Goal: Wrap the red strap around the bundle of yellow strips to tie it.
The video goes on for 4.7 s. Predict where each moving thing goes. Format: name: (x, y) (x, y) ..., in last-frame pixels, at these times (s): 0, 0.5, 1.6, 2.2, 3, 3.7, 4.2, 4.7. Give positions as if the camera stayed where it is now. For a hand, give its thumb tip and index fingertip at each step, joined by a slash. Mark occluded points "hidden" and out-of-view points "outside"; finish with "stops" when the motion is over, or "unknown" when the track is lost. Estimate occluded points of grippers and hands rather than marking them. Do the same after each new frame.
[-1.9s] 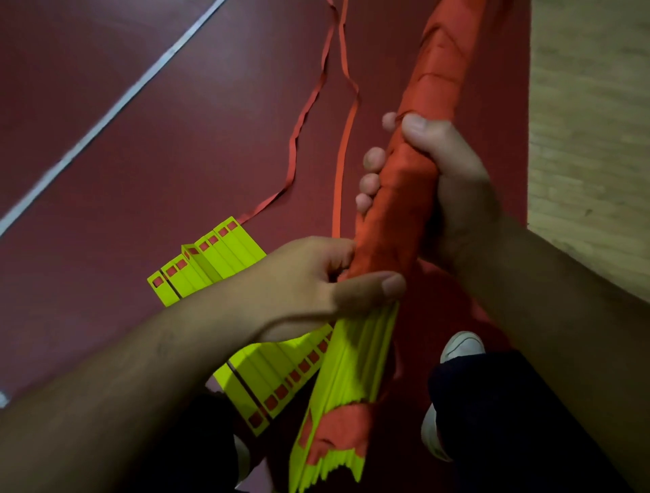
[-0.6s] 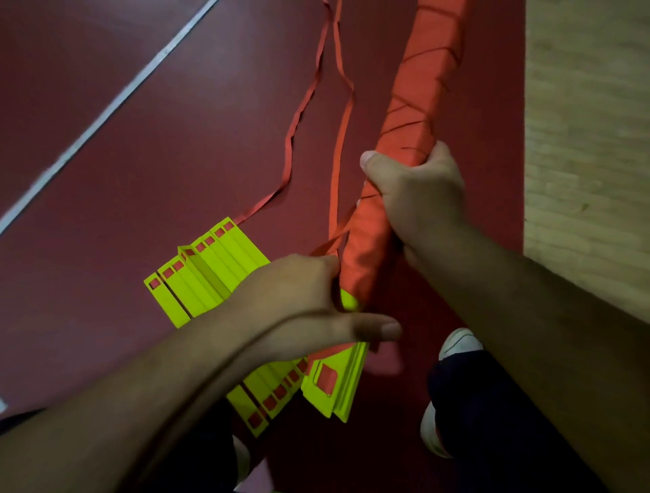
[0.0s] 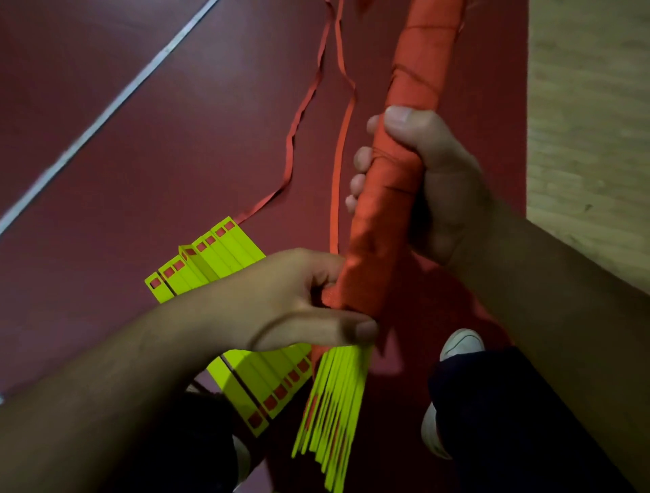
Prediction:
bundle of yellow strips: (388, 203) (380, 200) (384, 204) (386, 189) (390, 193) (395, 206) (378, 196) (377, 210)
red strap: (366, 266) (352, 257) (359, 252) (356, 255) (364, 258) (366, 270) (353, 261) (359, 270)
left hand: (376, 325)/(341, 314) (373, 296)/(316, 285) (375, 287)/(333, 297) (370, 293)/(324, 302) (397, 295)/(347, 299) (385, 319)/(375, 321) (382, 314)/(329, 296) (378, 308)/(350, 310)
right hand: (376, 118)/(370, 140) (372, 122)/(377, 145) (401, 111)/(374, 131) (355, 133)/(367, 150) (375, 134)/(364, 147) (408, 99)/(369, 112) (351, 139)/(372, 141) (367, 126)/(349, 148)

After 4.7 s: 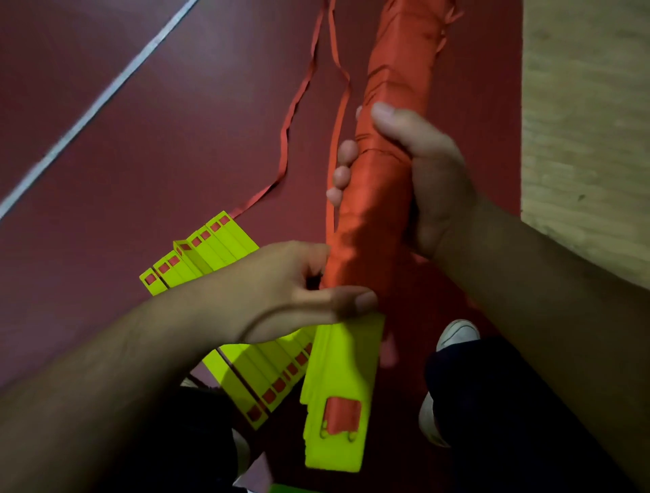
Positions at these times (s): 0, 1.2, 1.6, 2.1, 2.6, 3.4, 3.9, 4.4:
bundle of yellow strips: (373, 198) (385, 177) (380, 172) (385, 173) (391, 159) (384, 169) (377, 179) (380, 184)
red strap: (355, 259) (353, 245) (348, 248) (355, 245) (354, 237) (356, 252) (359, 256) (353, 255)
left hand: (375, 296)/(347, 300) (375, 288)/(318, 285) (382, 296)/(362, 290) (383, 282)/(353, 287) (382, 274)/(341, 283) (379, 302)/(347, 285) (379, 304)/(344, 303) (383, 307)/(379, 305)
right hand: (362, 113)/(344, 135) (369, 123)/(368, 134) (374, 92)/(364, 121) (365, 122)/(367, 135) (399, 85)/(365, 115) (361, 133)/(373, 140) (351, 145)/(359, 147) (372, 109)/(354, 137)

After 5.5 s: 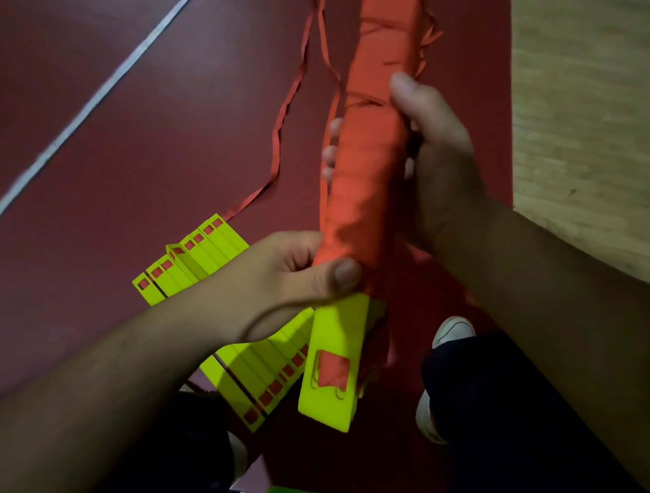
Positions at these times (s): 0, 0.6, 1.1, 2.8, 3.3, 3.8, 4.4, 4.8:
bundle of yellow strips: (366, 178) (375, 178) (361, 184) (361, 185) (324, 162) (327, 167) (302, 181) (274, 202)
red strap: (347, 244) (341, 248) (344, 255) (341, 250) (311, 196) (238, 197) (218, 126) (210, 127)
left hand: (362, 275)/(363, 294) (363, 277)/(325, 288) (367, 291)/(337, 318) (366, 273)/(328, 305) (330, 237)/(333, 271) (168, 96)/(277, 207) (193, 124)/(213, 173) (203, 107)/(212, 139)
right hand: (376, 86)/(338, 115) (355, 136)/(361, 151) (352, 113)/(340, 143) (342, 122)/(344, 148) (374, 183)/(370, 108) (318, 198)/(333, 166) (292, 217)/(319, 204) (272, 220)/(283, 236)

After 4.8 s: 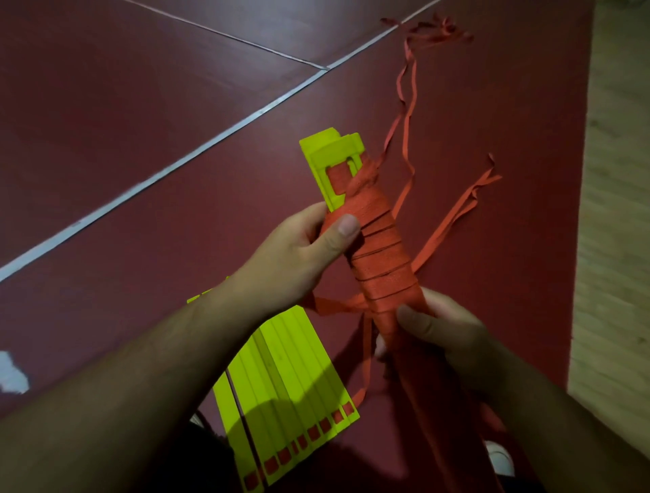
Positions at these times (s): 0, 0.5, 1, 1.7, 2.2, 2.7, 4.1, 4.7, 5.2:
bundle of yellow strips: (394, 300) (372, 300) (391, 291) (358, 301) (369, 277) (363, 262) (363, 265) (385, 254) (367, 250)
red strap: (361, 229) (347, 234) (351, 212) (325, 226) (317, 185) (328, 195) (339, 201) (351, 205) (353, 221)
left hand: (363, 216)/(356, 235) (361, 189)/(355, 226) (348, 208)/(349, 200) (314, 172)/(318, 227) (295, 174)/(315, 199) (316, 172)/(329, 218) (334, 187)/(336, 220) (340, 209)/(352, 238) (344, 201)/(342, 241)
right hand: (401, 320)/(382, 324) (357, 358)/(360, 310) (378, 350)/(382, 308) (374, 350)/(350, 326) (381, 370)/(372, 334) (360, 360)/(375, 329) (375, 340)/(366, 323) (393, 354)/(383, 323) (368, 342)/(370, 318)

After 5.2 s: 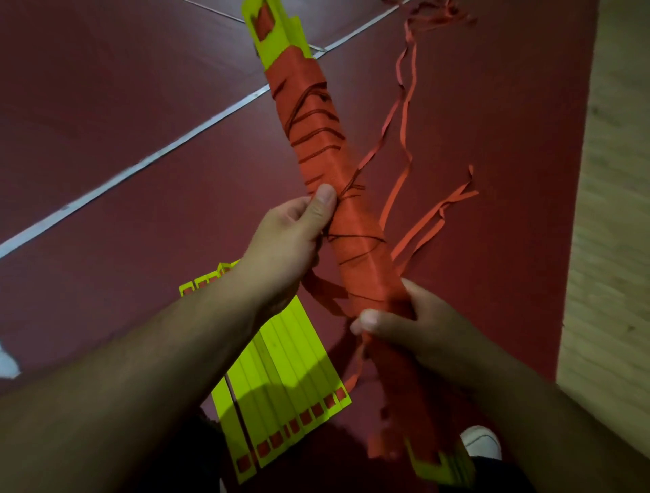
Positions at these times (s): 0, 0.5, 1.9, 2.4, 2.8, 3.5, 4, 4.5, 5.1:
bundle of yellow strips: (357, 234) (377, 234) (376, 238) (362, 229) (360, 239) (341, 218) (351, 216) (352, 227) (350, 222)
red strap: (343, 203) (357, 204) (356, 212) (352, 209) (344, 215) (336, 213) (342, 220) stops
left hand: (333, 182)/(332, 224) (337, 205)/(350, 202) (348, 195)/(346, 242) (348, 195)/(330, 227) (346, 199)/(335, 243) (346, 202)/(317, 239) (355, 219)/(336, 232) (338, 212)/(326, 230) (362, 205)/(332, 243)
right hand: (355, 328)/(360, 304) (372, 340)/(377, 317) (393, 325)/(353, 306) (357, 329)/(373, 285) (372, 357)/(355, 333) (368, 317)/(388, 280) (369, 323)/(385, 298) (381, 361)/(366, 331) (368, 320)/(384, 296)

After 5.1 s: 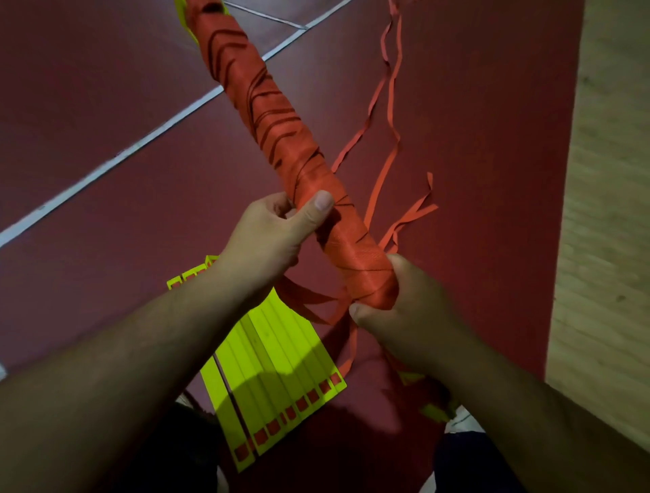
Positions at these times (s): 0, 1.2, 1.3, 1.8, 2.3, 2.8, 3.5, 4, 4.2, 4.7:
bundle of yellow strips: (327, 203) (311, 205) (322, 207) (336, 207) (321, 193) (334, 188) (335, 185) (337, 190) stops
red strap: (320, 203) (309, 205) (316, 207) (329, 202) (321, 203) (331, 198) (335, 200) (335, 200) (337, 205) (339, 204)
left hand: (335, 184)/(311, 227) (325, 192)/(298, 231) (327, 192)/(305, 226) (321, 184)/(318, 223) (337, 190)/(319, 216) (331, 181)/(328, 211) (340, 192)/(337, 203) (331, 199)/(334, 216) (344, 199)/(328, 216) (341, 204)/(332, 209)
right hand: (350, 305)/(366, 279) (337, 314)/(353, 276) (343, 312)/(358, 276) (355, 324)/(352, 303) (352, 300)/(373, 273) (358, 310)/(362, 289) (353, 289)/(375, 243) (361, 307)/(359, 284) (360, 301)/(360, 284) (358, 288)/(374, 269)

